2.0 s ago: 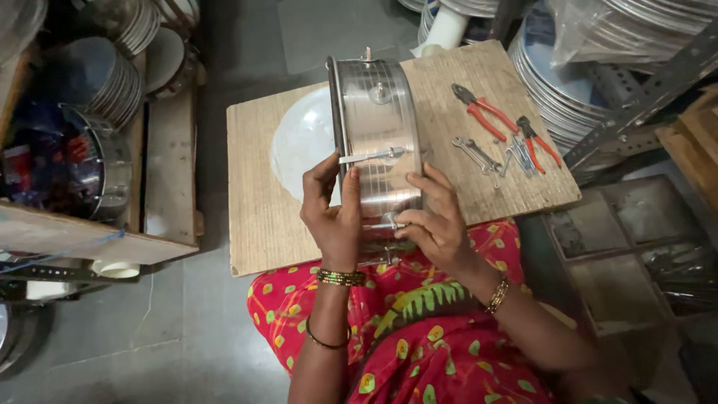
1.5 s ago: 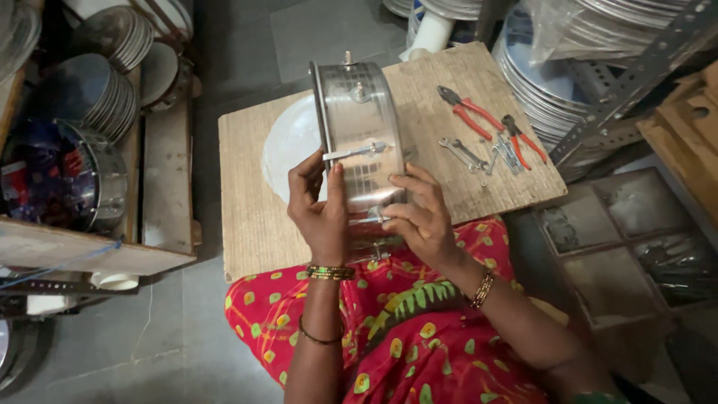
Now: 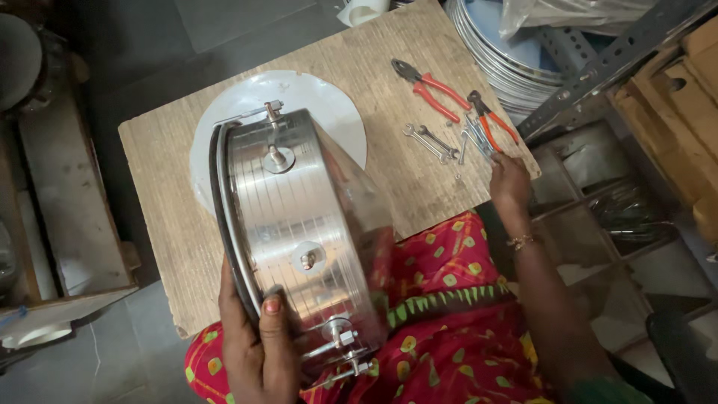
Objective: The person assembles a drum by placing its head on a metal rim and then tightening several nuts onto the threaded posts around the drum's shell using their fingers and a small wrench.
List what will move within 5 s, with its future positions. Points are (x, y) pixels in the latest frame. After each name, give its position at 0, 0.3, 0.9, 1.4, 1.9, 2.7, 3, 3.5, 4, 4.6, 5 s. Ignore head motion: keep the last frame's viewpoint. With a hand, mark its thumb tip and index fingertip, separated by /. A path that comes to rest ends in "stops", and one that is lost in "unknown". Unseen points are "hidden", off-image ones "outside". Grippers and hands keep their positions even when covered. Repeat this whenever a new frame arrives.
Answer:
steel-shell drum: (301, 241) (303, 244) (298, 237) (293, 255) (287, 274) (293, 264) (296, 264) (292, 251) (285, 270) (277, 273) (288, 267)
hooked tension rod with nut: hidden (485, 145) (485, 138) (426, 228) (320, 286) (354, 245) (320, 254) (286, 229) (268, 238) (245, 245) (262, 242)
left hand: (272, 296)/(233, 255) (270, 301)/(230, 259) (269, 299)/(232, 250) (267, 300)/(229, 251) (263, 306)/(219, 256) (268, 304)/(228, 256) (269, 303)/(230, 254) (257, 270)/(211, 226) (231, 258)/(220, 243) (202, 259)/(165, 222) (261, 259)/(190, 231)
right hand: (496, 163)/(493, 154) (483, 159)/(490, 156) (493, 151)/(496, 148) (463, 213)/(453, 202) (326, 309)/(311, 268) (391, 241)/(371, 216) (365, 255)/(360, 246) (331, 226)/(333, 222) (318, 231)/(317, 224) (291, 242)/(283, 219) (300, 245)/(295, 228)

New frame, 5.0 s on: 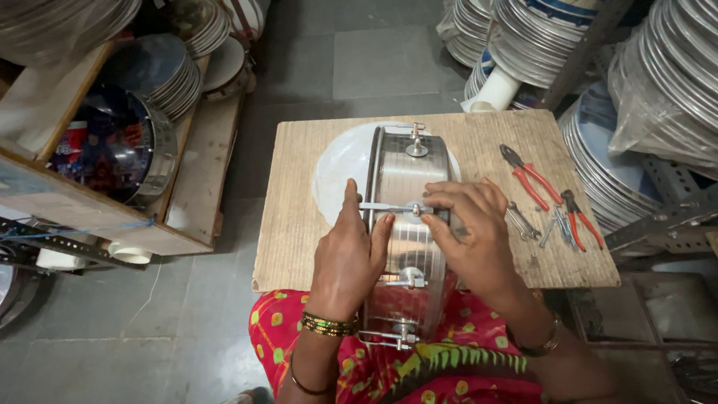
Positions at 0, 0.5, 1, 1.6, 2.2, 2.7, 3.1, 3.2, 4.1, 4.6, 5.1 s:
steel-shell drum: (406, 233) (405, 231) (413, 232) (414, 232) (407, 225) (410, 224) (415, 222) (414, 225) stops
hooked tension rod with nut: (396, 208) (401, 208) (406, 213) (404, 218) (398, 204) (397, 204) (403, 210) (401, 211) (405, 217) stops
left hand: (389, 220)/(346, 185) (379, 215)/(361, 193) (387, 219)/(370, 196) (388, 225)/(369, 200) (377, 212)/(359, 189) (380, 214)/(361, 189) (386, 219)/(368, 192) (383, 223)/(367, 197) (388, 225)/(367, 202) (390, 226)/(375, 219) (390, 226)/(374, 220)
right hand: (423, 219)/(427, 204) (428, 224)/(434, 207) (439, 212)/(442, 186) (438, 225)/(451, 173) (423, 220)/(430, 204) (429, 204)/(440, 175) (433, 216)/(438, 205) (431, 215)/(433, 214) (440, 220)/(443, 209) (439, 226)/(442, 217) (444, 219)/(444, 214)

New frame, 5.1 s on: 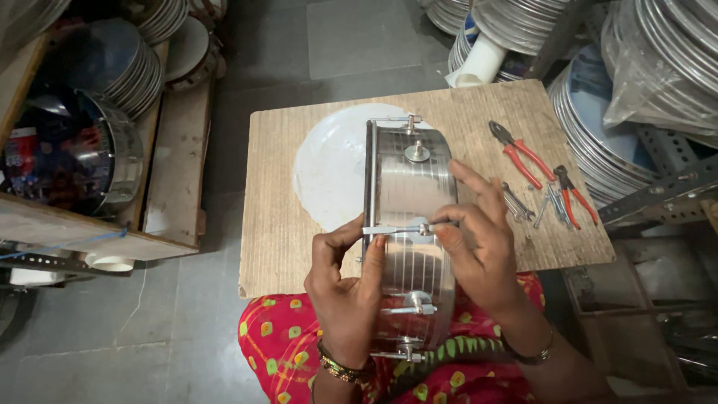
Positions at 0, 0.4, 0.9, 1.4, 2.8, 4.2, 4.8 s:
hooked tension rod with nut: (397, 229) (400, 233) (401, 231) (405, 238) (409, 244) (410, 245) (409, 232)
left hand: (378, 240)/(360, 235) (380, 242)/(363, 237) (380, 241)/(362, 234) (383, 249)/(366, 240) (387, 255)/(368, 245) (389, 255)/(368, 246) (386, 243)/(367, 231)
right hand: (437, 227)/(436, 221) (432, 236)/(431, 230) (424, 245)/(428, 228) (436, 241)/(434, 234) (438, 261)/(442, 234) (437, 251)/(441, 239) (458, 309)/(453, 281)

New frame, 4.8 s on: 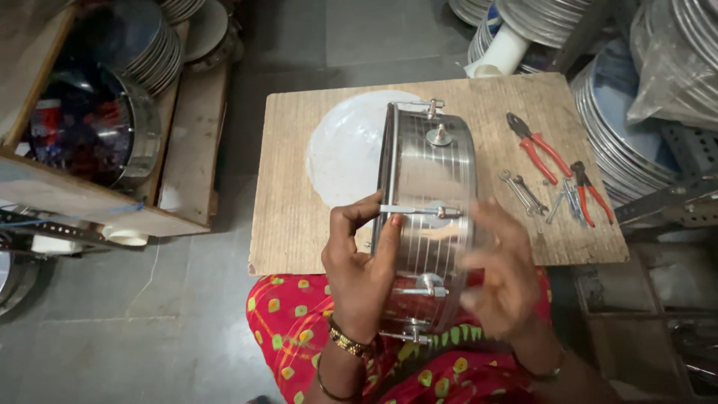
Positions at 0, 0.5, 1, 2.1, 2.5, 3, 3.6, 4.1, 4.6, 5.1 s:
steel-shell drum: (426, 219) (421, 217) (418, 214) (426, 217) (446, 217) (443, 216) (442, 214) (442, 216) (446, 214) (447, 220)
hooked tension rod with nut: (417, 210) (404, 209) (405, 201) (438, 196) (485, 200) (477, 185) (476, 183) (478, 186) (491, 183) (485, 211)
left hand: (394, 220)/(376, 207) (387, 216)/(366, 202) (390, 211)/(365, 197) (426, 204)/(400, 195) (471, 200)/(444, 190) (469, 196)/(444, 189) (465, 192)/(441, 185) (469, 193)/(446, 186) (482, 195)/(458, 187) (472, 222)/(442, 194)
right hand: (464, 287)/(460, 259) (437, 290)/(443, 279) (440, 278)/(452, 272) (477, 259)/(482, 262) (512, 267)/(519, 265) (513, 254)/(516, 252) (521, 254)/(520, 254) (516, 255)/(519, 256) (523, 257)/(524, 255) (510, 236)/(535, 227)

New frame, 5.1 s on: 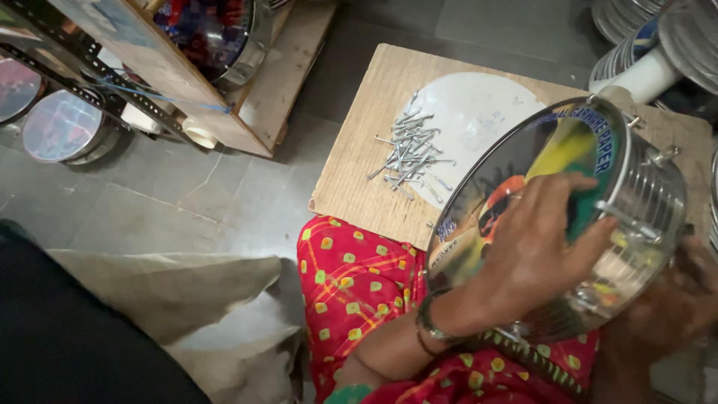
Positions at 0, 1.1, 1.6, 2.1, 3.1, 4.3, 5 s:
steel-shell drum: (561, 219) (531, 243) (502, 253) (505, 270) (591, 202) (597, 170) (573, 163)
hooked tension rod with nut: (630, 221) (519, 276) (489, 265) (512, 278) (537, 290) (552, 270) (524, 285)
hooked tension rod with nut: hidden hidden hidden hidden hidden (656, 247) (642, 242)
left hand: (610, 227)/(581, 188) (497, 272)/(495, 237) (477, 254)/(481, 230) (499, 274)/(499, 251) (512, 284)/(509, 240) (567, 159)/(548, 105) (525, 169)/(521, 109)
right hand: (619, 258)/(656, 259) (527, 206)/(537, 176) unknown

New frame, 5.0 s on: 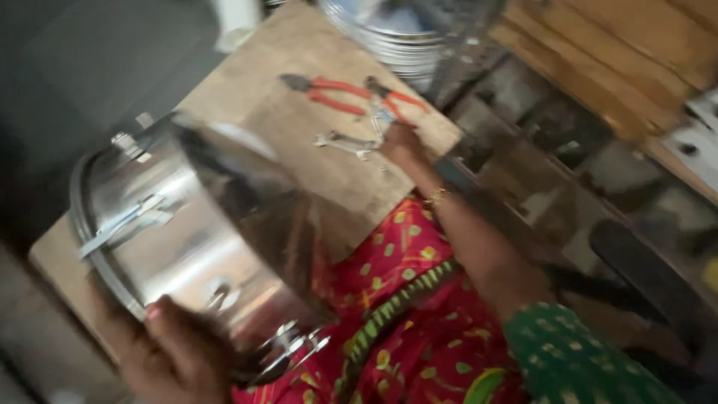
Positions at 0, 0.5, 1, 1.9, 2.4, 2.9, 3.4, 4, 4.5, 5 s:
steel-shell drum: (202, 241) (217, 246) (213, 251) (222, 257) (232, 258) (232, 263) (232, 245) (237, 246) (242, 234) (236, 230)
hooked tension rod with nut: (286, 352) (283, 346) (264, 338) (268, 340) (271, 344) (269, 349) (304, 301) (316, 292) (315, 290) hidden
hooked tension rod with nut: (378, 129) (381, 148) (310, 193) (207, 296) (226, 268) (241, 243) (316, 173) (298, 198) (283, 197) (245, 155)
left hand: (160, 313)/(96, 279) (162, 292)/(113, 265) (169, 260)/(126, 237) (177, 259)/(136, 240) (196, 252)/(151, 233) (200, 253)/(154, 236) (230, 215)/(199, 191) (262, 217)/(240, 198) (258, 223)/(234, 203) (218, 244)/(134, 235)
right hand: (383, 146)/(389, 140) (394, 154)/(389, 152) (336, 177)/(327, 161) (262, 262)/(218, 277) (246, 250)/(178, 281) (268, 211)/(233, 198) (359, 166)/(352, 164) (319, 186)/(308, 178) (312, 183)/(297, 183) (290, 160)/(280, 157)

